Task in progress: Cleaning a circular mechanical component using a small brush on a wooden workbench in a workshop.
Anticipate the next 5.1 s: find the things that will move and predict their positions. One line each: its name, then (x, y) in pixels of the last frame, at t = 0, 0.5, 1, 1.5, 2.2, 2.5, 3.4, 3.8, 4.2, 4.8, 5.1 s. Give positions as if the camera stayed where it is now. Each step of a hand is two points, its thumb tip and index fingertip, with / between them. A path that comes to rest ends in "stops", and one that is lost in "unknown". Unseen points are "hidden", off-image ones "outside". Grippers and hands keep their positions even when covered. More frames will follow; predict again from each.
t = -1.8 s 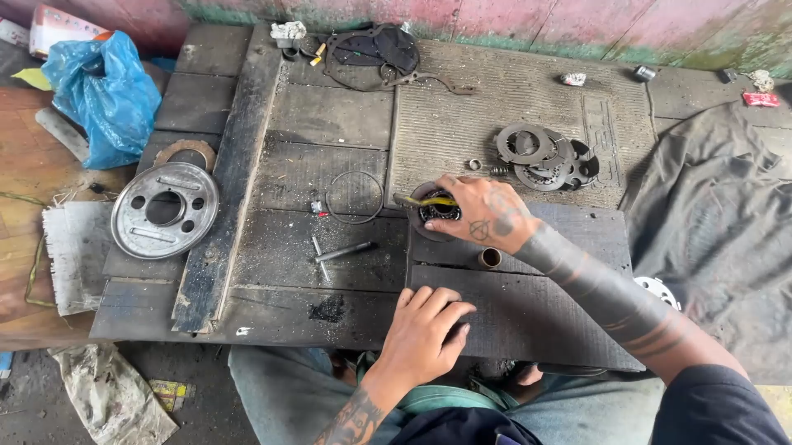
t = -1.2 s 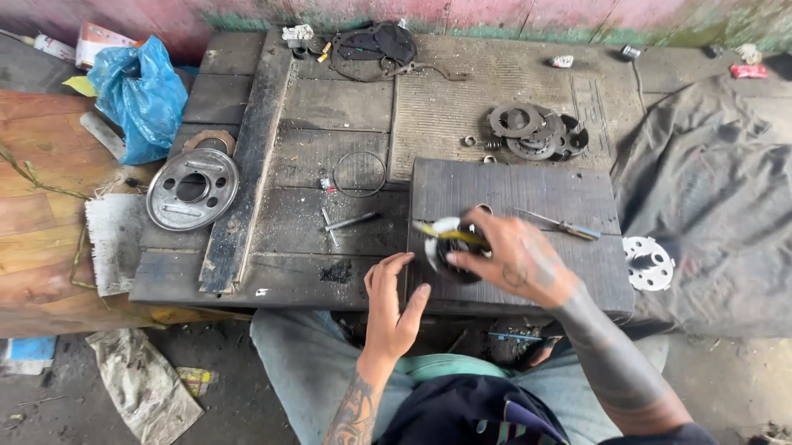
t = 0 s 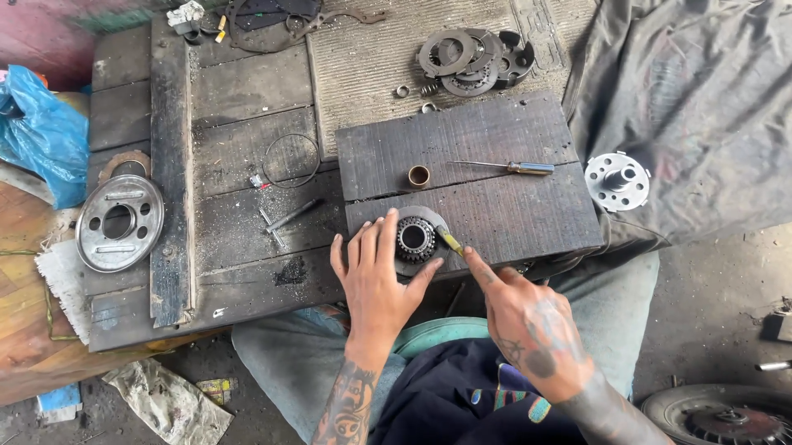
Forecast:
small yellow-handled brush: (460, 251) (446, 222) (452, 222) (448, 216) (496, 228) (472, 219) (463, 221) (468, 218) (475, 203) (467, 213) (474, 202)
left hand: (442, 259)/(393, 212) (436, 247)/(404, 217) (437, 248)/(405, 216) (438, 251)/(403, 216) (418, 262)/(403, 214) (418, 249)/(405, 218) (420, 247)/(416, 217) stops
right hand: (495, 294)/(469, 250) (472, 267)/(454, 223) (482, 262)/(459, 222) (486, 250)/(459, 220) (489, 236)/(493, 231) (454, 233)/(462, 224) (442, 240)/(446, 233) (453, 236)/(454, 223) (458, 224)/(456, 212) (452, 229)/(453, 218) (459, 216)/(462, 201)

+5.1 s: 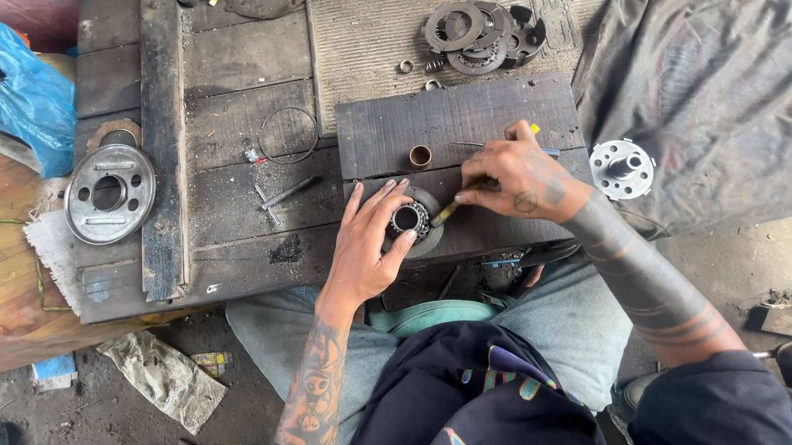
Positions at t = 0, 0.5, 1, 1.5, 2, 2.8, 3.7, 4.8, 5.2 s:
small yellow-handled brush: (475, 187) (473, 193) (475, 186) (476, 182) (470, 188) (467, 200) (460, 205) (465, 184) (461, 203)
right hand: (460, 201)/(463, 185) (455, 209)/(460, 199) (460, 199)/(464, 189) (459, 196)/(461, 185) (453, 203)/(456, 193) (451, 215)/(455, 204) (443, 225)/(445, 214) (452, 204)/(455, 194) (444, 223)/(450, 215)

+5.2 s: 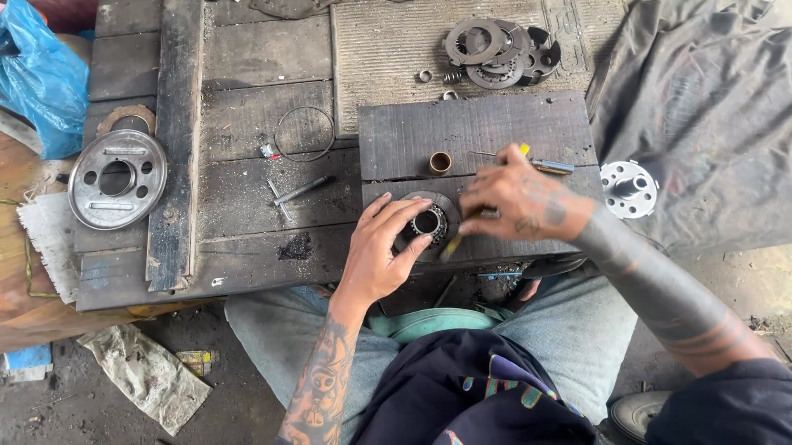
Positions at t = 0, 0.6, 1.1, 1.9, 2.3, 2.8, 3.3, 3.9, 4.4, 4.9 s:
small yellow-handled brush: (478, 211) (487, 185) (485, 190) (479, 199) (477, 215) (489, 204) (491, 201) (491, 218) (505, 215) (511, 227)
right hand: (461, 230)/(466, 222) (472, 203)/(474, 195) (468, 208)/(475, 201) (460, 214)/(470, 206) (463, 232)/(465, 223) (475, 217)/(479, 211) (476, 213)/(481, 205) (472, 227)/(479, 220) (485, 220)/(498, 217) (489, 229)/(502, 230)

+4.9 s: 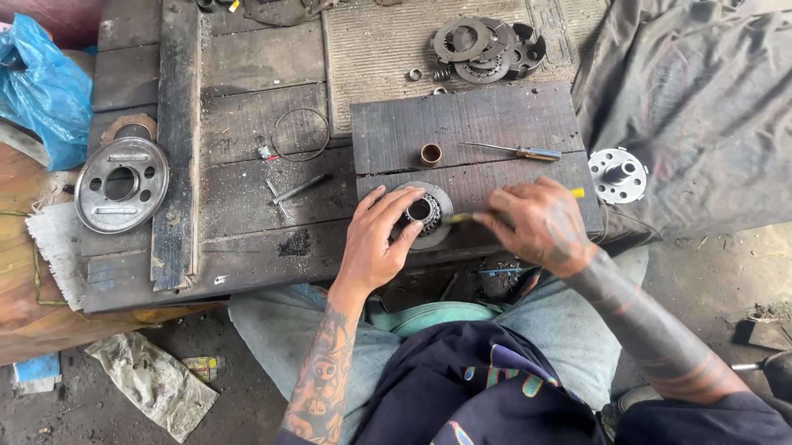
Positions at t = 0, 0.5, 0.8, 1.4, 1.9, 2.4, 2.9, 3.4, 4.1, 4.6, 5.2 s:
small yellow-handled brush: (501, 211) (497, 225) (491, 228) (496, 222) (476, 218) (476, 217) (474, 232) (474, 227) (471, 226) (471, 220) (480, 195)
left hand: (422, 222)/(424, 192) (420, 221)/(424, 192) (419, 220)/(424, 191) (418, 221)/(422, 192) (421, 222)/(423, 192) (426, 223)/(423, 193) (433, 228)/(425, 196) (426, 227)/(429, 198) (434, 232)/(413, 196) (429, 227)/(419, 192) (421, 224)/(420, 194)
right hand: (479, 214)/(493, 215) (472, 229)/(484, 230) (467, 231)/(480, 233) (469, 224)/(480, 228) (456, 224)/(465, 221) (452, 225)/(461, 223) (449, 242)/(459, 241) (458, 237)/(466, 232) (453, 236)/(462, 235) (454, 232)/(459, 227) (458, 206)/(466, 195)

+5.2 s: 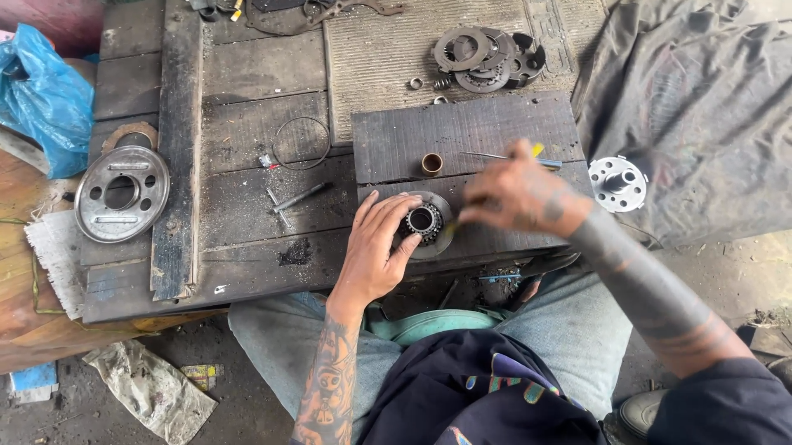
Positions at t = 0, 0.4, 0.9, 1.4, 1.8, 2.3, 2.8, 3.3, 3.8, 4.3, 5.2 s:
small yellow-handled brush: (481, 204) (470, 220) (470, 223) (462, 216) (472, 194) (474, 199) (476, 197) (475, 198) (478, 199) (466, 204) (472, 189)
right hand: (460, 215)/(467, 204) (455, 236)/(454, 224) (455, 238)/(457, 228) (446, 233)/(452, 224) (458, 209)/(457, 201) (461, 212)/(463, 204) (460, 212)/(464, 202) (456, 214)/(465, 203) (459, 215)/(463, 203) (450, 220)/(455, 214) (460, 199)/(464, 193)

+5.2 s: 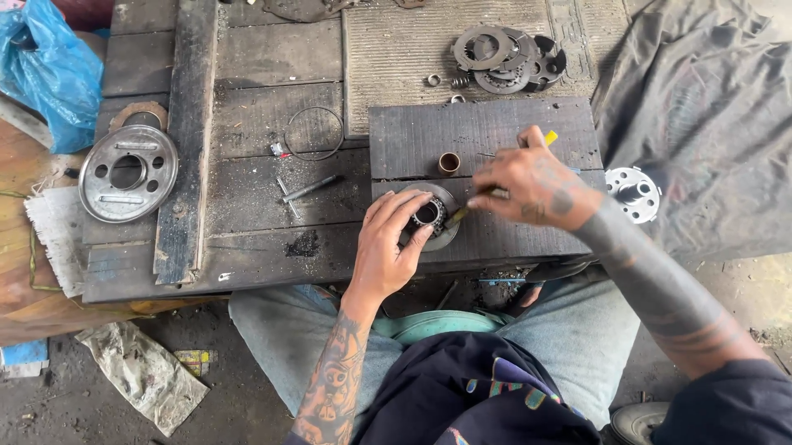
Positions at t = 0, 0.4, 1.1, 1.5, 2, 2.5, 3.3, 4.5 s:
small yellow-handled brush: (490, 192) (481, 200) (480, 211) (479, 209) (482, 212) (489, 189) (464, 220) (486, 220)
left hand: (432, 226)/(430, 196) (430, 224)/(430, 196) (428, 224)/(431, 199) (421, 225)/(431, 201) (415, 223)/(426, 191) (408, 248)/(417, 181) (426, 235)/(419, 180) (399, 221)/(408, 188)
right hand: (477, 201)/(481, 195) (468, 210)/(472, 204) (466, 215)/(469, 209) (463, 219)/(463, 212) (467, 225)/(467, 217) (470, 195)/(481, 190) (454, 236)/(443, 240) (464, 235)/(461, 184)

